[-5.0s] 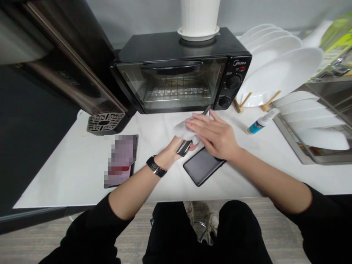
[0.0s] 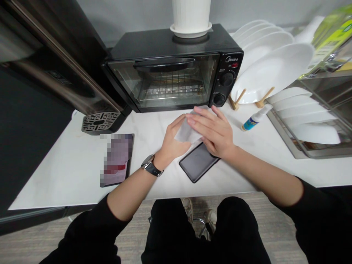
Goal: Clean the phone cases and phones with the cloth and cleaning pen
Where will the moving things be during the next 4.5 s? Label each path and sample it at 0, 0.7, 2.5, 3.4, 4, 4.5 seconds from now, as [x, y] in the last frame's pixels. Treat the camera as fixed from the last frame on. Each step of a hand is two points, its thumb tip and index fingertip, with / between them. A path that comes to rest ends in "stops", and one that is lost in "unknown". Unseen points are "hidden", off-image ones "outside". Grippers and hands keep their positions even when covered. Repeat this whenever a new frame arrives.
silver smartphone with black screen: hidden [192, 128] hidden [181, 124] [186, 130] [190, 138]
light gray cleaning cloth: [189, 128] [194, 118] [188, 131] [201, 114] [203, 109] [185, 120]
left hand: [199, 131]/[196, 127] [195, 129]/[195, 129] [200, 136]/[198, 127] [176, 99]/[190, 120] [179, 112]/[194, 112] [177, 114]/[194, 110]
right hand: [201, 136]/[189, 122] [207, 121]/[197, 104] [200, 136]/[184, 131] [213, 106]/[202, 110] [212, 112]/[203, 106] [185, 139]/[179, 123]

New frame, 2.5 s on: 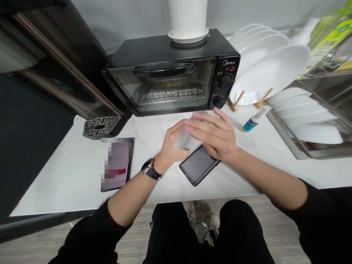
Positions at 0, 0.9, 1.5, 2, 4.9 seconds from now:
silver smartphone with black screen: hidden [181, 128] [186, 133] [190, 141] [192, 143]
light gray cleaning cloth: [187, 135] [200, 118] [201, 112] [184, 124] [187, 123]
left hand: [199, 139]/[198, 130] [175, 103]/[190, 123] [179, 116]/[193, 115] [176, 117]/[193, 113] [180, 119]/[194, 115]
right hand: [200, 140]/[183, 135] [211, 110]/[201, 113] [210, 115]/[201, 109] [185, 142]/[179, 126] [189, 138]/[181, 118]

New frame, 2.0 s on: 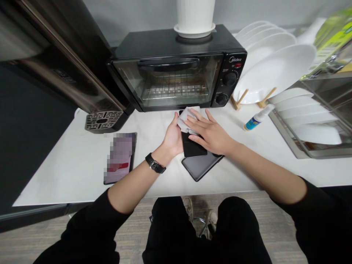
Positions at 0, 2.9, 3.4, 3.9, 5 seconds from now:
silver smartphone with black screen: [192, 137] [194, 140] [178, 124] [187, 129] hidden
light gray cleaning cloth: [188, 120] [191, 119] [187, 134] [184, 139] [194, 115]
left hand: [179, 113]/[196, 110] [183, 115]/[198, 112] [165, 110]/[181, 102] [177, 114]/[191, 108] unknown
right hand: [188, 138]/[182, 122] [192, 134]/[185, 114] [191, 138]/[182, 132] [187, 155]/[174, 139] [192, 130]/[187, 116]

